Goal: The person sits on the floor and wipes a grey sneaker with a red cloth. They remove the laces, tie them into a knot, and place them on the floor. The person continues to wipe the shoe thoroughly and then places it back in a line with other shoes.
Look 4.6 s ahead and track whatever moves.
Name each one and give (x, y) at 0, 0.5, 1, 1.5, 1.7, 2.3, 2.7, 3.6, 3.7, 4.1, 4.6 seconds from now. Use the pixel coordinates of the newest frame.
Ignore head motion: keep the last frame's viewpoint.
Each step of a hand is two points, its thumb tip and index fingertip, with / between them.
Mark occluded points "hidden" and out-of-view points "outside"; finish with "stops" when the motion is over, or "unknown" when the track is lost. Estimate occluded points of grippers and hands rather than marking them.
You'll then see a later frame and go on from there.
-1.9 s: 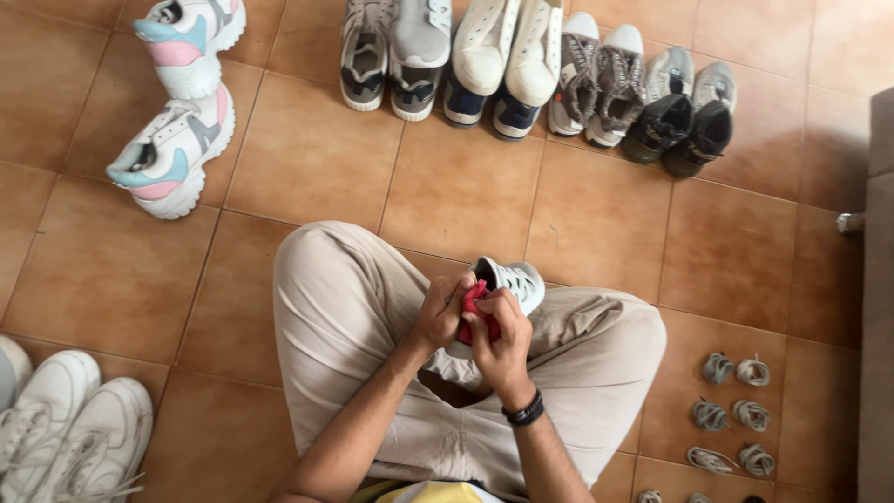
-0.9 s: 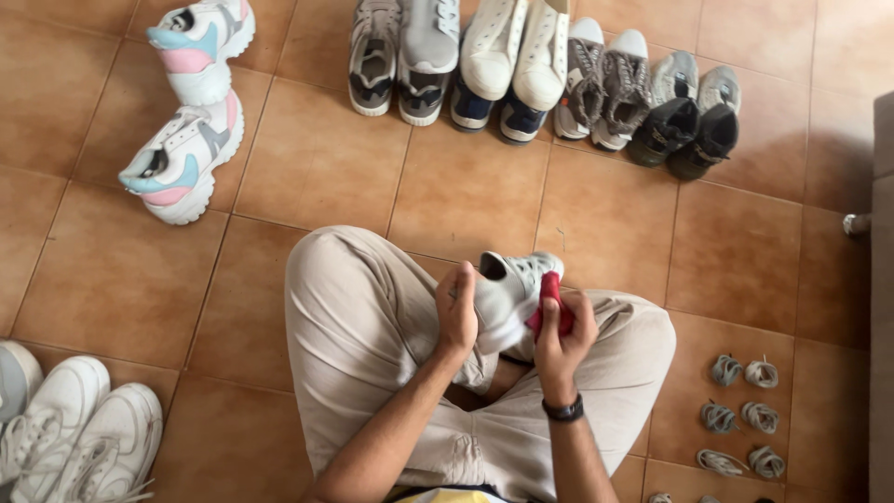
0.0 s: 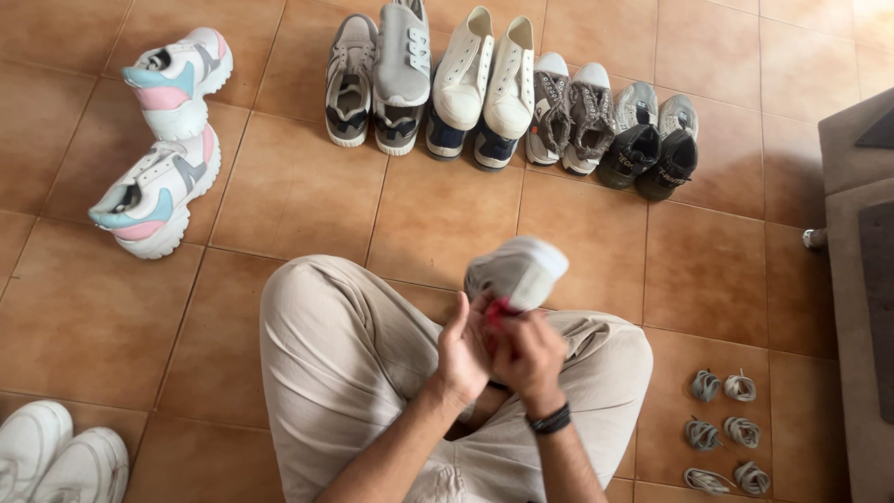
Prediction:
grey knit sneaker: (511, 282) (544, 231) (536, 262) (488, 279) (534, 260) (507, 265) (470, 262) (444, 276) (442, 278) (446, 275) (460, 268)
red cloth: (499, 312) (574, 266) (597, 263) (570, 265) (595, 267) (507, 261) (473, 319) (479, 337) (500, 321) (506, 306) (546, 287)
left hand: (456, 292)/(501, 284) (529, 287)/(523, 244) (513, 299)/(497, 239) (513, 290)/(525, 279) (524, 281)/(526, 263) (494, 310)/(505, 271) (461, 297)/(456, 262) (462, 290)/(441, 286) (463, 285)/(446, 280) (468, 276)/(450, 267) (460, 251)/(454, 243)
right hand: (505, 322)/(504, 322) (577, 248)/(578, 254) (609, 250)/(603, 254) (579, 251)/(575, 253) (602, 255)/(600, 256) (507, 266)/(503, 257) (472, 313)/(476, 306) (476, 333)/(479, 327) (500, 309)/(503, 308) (504, 299)/(506, 296) (547, 279)/(552, 269)

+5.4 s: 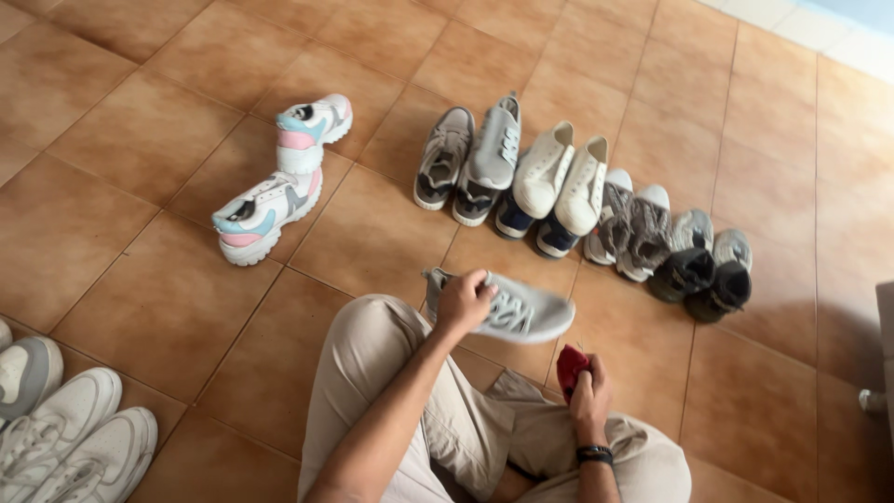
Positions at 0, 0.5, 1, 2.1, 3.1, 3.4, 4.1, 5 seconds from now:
grey knit sneaker: (503, 307) (442, 231) (425, 239) (433, 126) (450, 130) (448, 127) (446, 123) (438, 122)
grey knit sneaker: (496, 144) (496, 144) (496, 144) (496, 144) (496, 144) (496, 144) (485, 142) (477, 136)
red cloth: (571, 369) (507, 321) (490, 289) (425, 217) (437, 222) (478, 221) (475, 205) (469, 211)
left hand: (496, 287)/(486, 281) (411, 211)/(415, 231) (400, 201)/(401, 220) (431, 157)/(397, 126) (436, 169)/(418, 155) (438, 163)/(415, 149) (436, 162)/(429, 140) (435, 160)/(423, 155)
right hand: (585, 371)/(580, 361) (516, 297)/(508, 296) (505, 253)/(498, 241) (442, 174)/(424, 203) (452, 178)/(433, 193) (507, 198)/(486, 202) (491, 178)/(502, 176) (486, 179)/(499, 176)

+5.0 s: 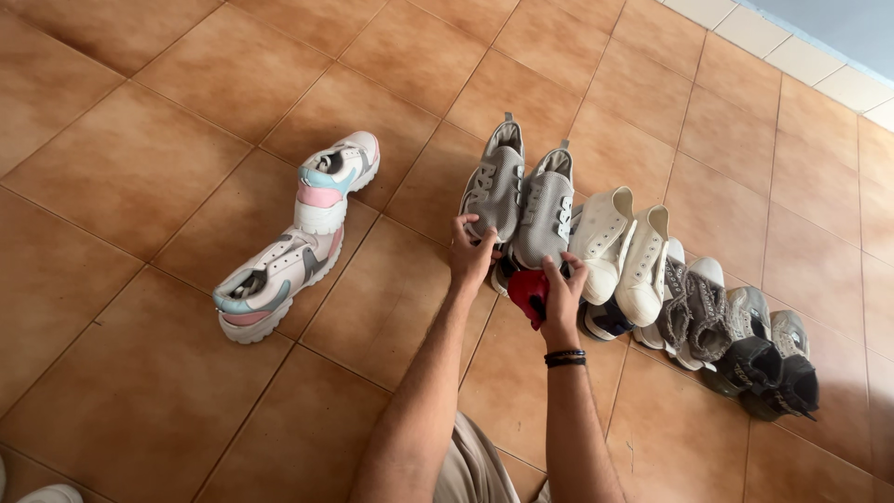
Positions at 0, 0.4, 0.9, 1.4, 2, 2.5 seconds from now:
grey knit sneaker: (496, 186) (500, 185) (508, 193) (441, 174) (417, 202) (417, 202)
grey knit sneaker: (545, 210) (561, 212) (557, 212) (567, 244) (505, 403) (505, 403)
red cloth: (528, 293) (532, 291) (533, 287) (552, 345) (560, 409) hidden
left hand: (490, 231)/(475, 221) (489, 233)/(474, 222) (488, 234)/(476, 221) (439, 225)/(426, 217) (428, 259)/(396, 237) (502, 273)/(510, 230)
right hand: (552, 261)/(564, 255) (562, 264)/(574, 259) (563, 258)/(574, 254) (583, 322)/(588, 305) (554, 379)/(557, 375) (517, 272)/(521, 254)

